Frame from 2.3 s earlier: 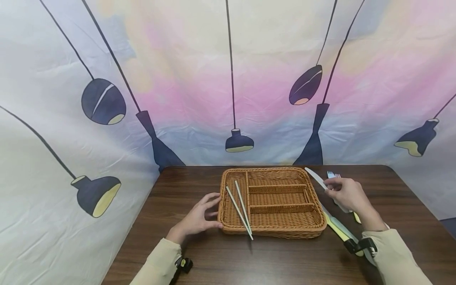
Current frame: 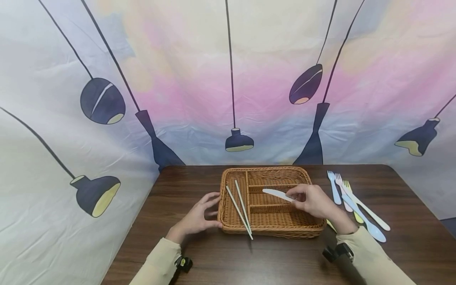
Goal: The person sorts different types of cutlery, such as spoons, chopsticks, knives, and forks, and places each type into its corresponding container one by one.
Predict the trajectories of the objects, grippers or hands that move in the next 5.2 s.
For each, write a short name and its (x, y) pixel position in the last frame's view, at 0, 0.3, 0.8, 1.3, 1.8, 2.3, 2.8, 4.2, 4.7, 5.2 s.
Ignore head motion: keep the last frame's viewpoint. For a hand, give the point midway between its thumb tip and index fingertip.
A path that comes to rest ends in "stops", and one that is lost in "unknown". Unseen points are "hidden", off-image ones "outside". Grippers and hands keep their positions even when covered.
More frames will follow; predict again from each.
pale pinkish-white plastic knife: (289, 199) (287, 205) (283, 213) (283, 218) (278, 225) stops
right hand: (284, 200) (282, 206) (279, 214) (279, 218) (278, 218) (279, 212) (287, 205) (313, 193) (318, 193) (321, 199)

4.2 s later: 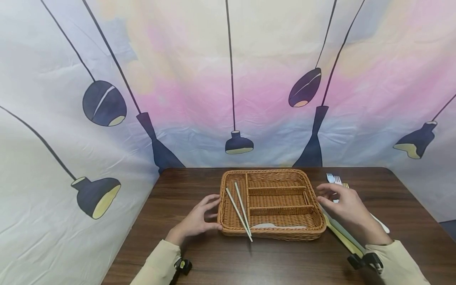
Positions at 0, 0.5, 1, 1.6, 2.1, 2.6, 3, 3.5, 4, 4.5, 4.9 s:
pale blue-grey plastic knife: (341, 229) (341, 229) (341, 229) (341, 229) (339, 227) (339, 227) (339, 226) (338, 224) (338, 223) (334, 210) (332, 203)
right hand: (312, 195) (318, 195) (321, 202) (320, 210) (321, 213) (321, 214) (321, 215) (323, 215) (323, 215) (328, 211) (330, 206)

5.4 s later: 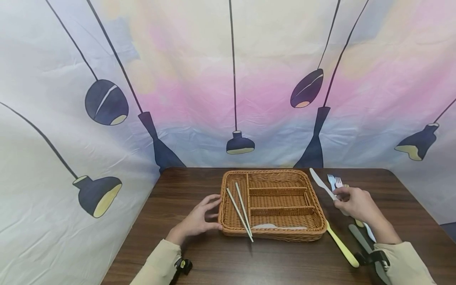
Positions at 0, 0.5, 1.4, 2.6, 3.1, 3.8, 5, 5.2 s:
pale blue-grey plastic knife: (332, 196) (326, 189) (309, 185) (288, 202) (284, 211) (279, 221) stops
right hand: (329, 199) (323, 192) (310, 190) (291, 205) (288, 213) (289, 210) (319, 187) (327, 184)

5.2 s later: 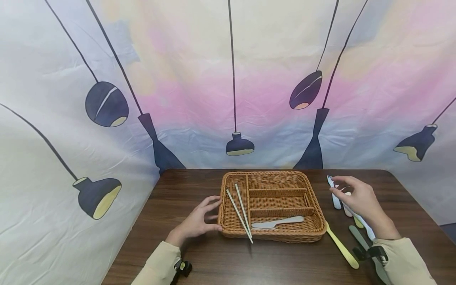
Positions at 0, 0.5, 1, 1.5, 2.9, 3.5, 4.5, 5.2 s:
white plastic knife: (371, 217) (371, 217) (371, 217) (366, 213) (361, 208) (357, 200) (321, 188) (300, 195)
right hand: (327, 185) (344, 186) (353, 194) (355, 203) (356, 206) (351, 195) (312, 185) (291, 192)

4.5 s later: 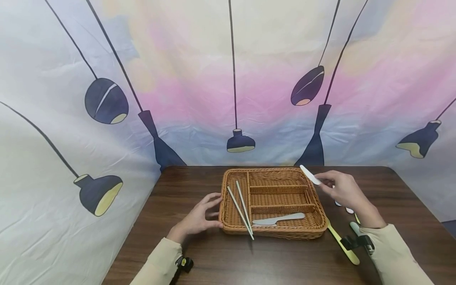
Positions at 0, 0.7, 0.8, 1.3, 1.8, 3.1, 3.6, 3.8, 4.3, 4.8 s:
white plastic knife: (322, 184) (301, 191) (299, 194) (289, 203) (289, 224) stops
light blue plastic fork: (338, 203) (338, 203) (338, 203) (338, 203) (338, 203) (338, 203) (338, 203) (338, 203) (338, 203) (332, 187)
right hand: (314, 182) (292, 189) (290, 191) (278, 201) (277, 204) (301, 189) (311, 183) (315, 182) (321, 181) (325, 187)

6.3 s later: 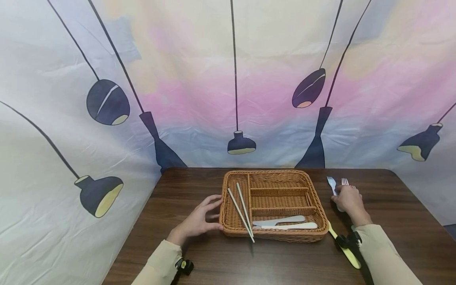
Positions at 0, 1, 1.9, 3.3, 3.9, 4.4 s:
light blue plastic fork: (335, 192) (333, 188) (323, 176) (304, 174) (294, 181) (286, 190)
right hand: (331, 194) (329, 189) (318, 176) (303, 177) (294, 183) (286, 191)

